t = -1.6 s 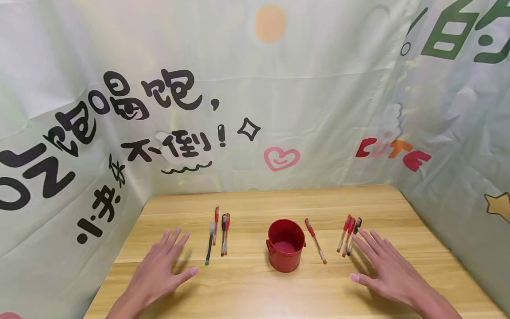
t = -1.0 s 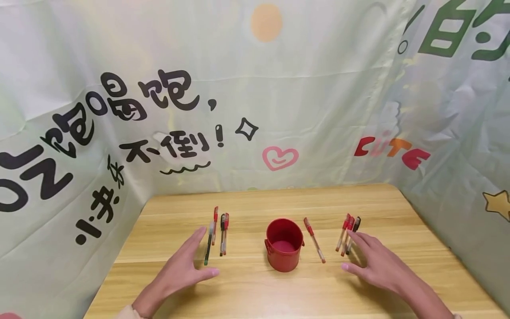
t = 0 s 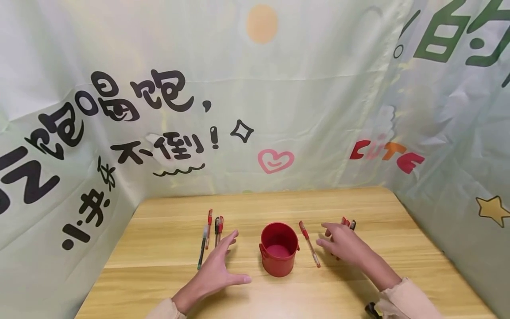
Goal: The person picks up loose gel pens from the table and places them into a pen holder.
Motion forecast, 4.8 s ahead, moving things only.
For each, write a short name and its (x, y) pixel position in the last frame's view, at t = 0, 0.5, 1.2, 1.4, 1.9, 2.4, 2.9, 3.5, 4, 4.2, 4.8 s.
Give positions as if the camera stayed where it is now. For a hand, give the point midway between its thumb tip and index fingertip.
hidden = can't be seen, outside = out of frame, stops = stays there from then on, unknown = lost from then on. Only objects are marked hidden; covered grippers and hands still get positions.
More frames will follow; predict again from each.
red gel pen: (309, 244) (309, 244) (310, 243) (310, 244) (310, 244) (312, 246) (316, 246) (315, 235) (310, 221) (307, 217) (300, 211)
left hand: (249, 253) (263, 250) (277, 245) (280, 244) (282, 243) (285, 246) stops
right hand: (324, 234) (313, 229) (309, 234) (310, 234) (306, 235) (311, 239) (313, 238) (312, 224) (309, 213) (306, 210) (302, 205)

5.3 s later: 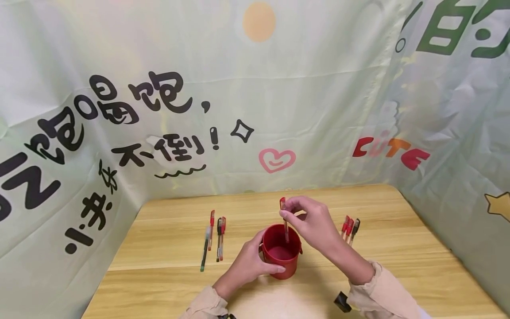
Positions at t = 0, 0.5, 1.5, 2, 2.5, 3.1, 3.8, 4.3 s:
red gel pen: (285, 220) (276, 239) (270, 244) (270, 242) (277, 242) stops
right hand: (287, 214) (276, 232) (272, 241) (272, 239) (298, 222) (334, 216) (359, 222) (360, 224)

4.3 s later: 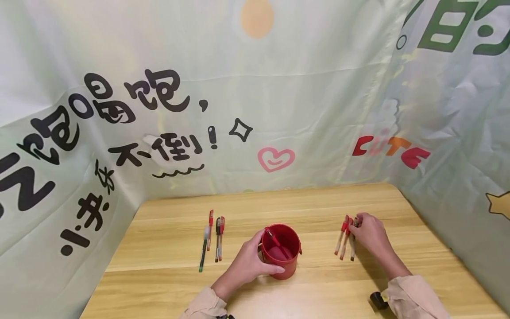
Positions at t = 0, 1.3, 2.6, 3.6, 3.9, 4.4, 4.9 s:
black gel pen: (353, 238) (366, 240) (331, 222) (286, 225) (280, 232) (276, 237) (274, 238)
right hand: (360, 223) (366, 234) (331, 211) (291, 221) (282, 227) (278, 233) (277, 236)

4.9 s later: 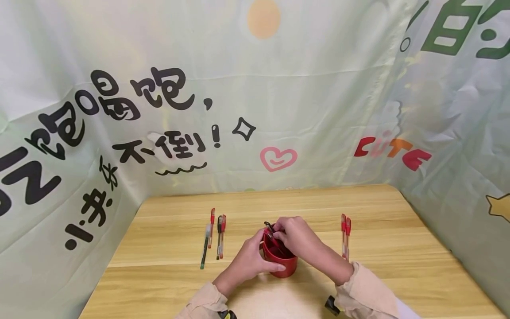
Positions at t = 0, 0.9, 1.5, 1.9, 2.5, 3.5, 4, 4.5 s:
red gel pen: (347, 238) (347, 238) (347, 238) (347, 238) (347, 238) (360, 237) (361, 238) (358, 227)
right hand: (278, 234) (281, 231) (304, 214) (328, 210) (353, 214) (359, 232) (358, 232) (349, 219)

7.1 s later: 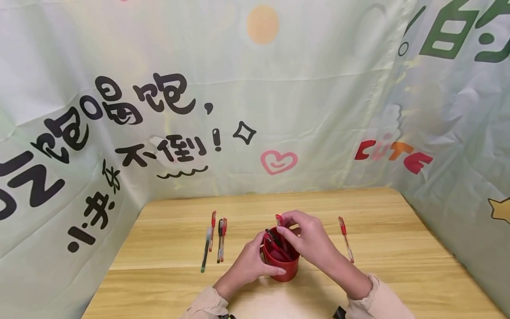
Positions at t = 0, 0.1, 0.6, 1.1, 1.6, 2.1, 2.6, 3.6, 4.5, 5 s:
red gel pen: (283, 234) (281, 236) (277, 242) (274, 244) (273, 244) (273, 245) (276, 249) stops
right hand: (282, 228) (280, 230) (276, 238) (277, 241) (278, 243) (280, 244) (280, 237) (316, 217) (345, 221) (348, 231)

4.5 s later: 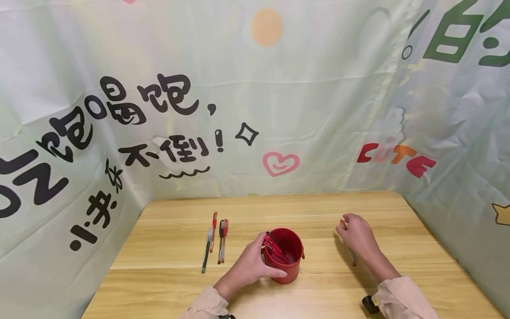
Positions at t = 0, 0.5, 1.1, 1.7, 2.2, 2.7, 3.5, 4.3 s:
red gel pen: (348, 242) (349, 241) (350, 242) (349, 241) (341, 233) (328, 227) (308, 220) (287, 228)
right hand: (347, 223) (350, 234) (349, 236) (347, 237) (338, 226) (326, 217) (309, 214) (290, 224)

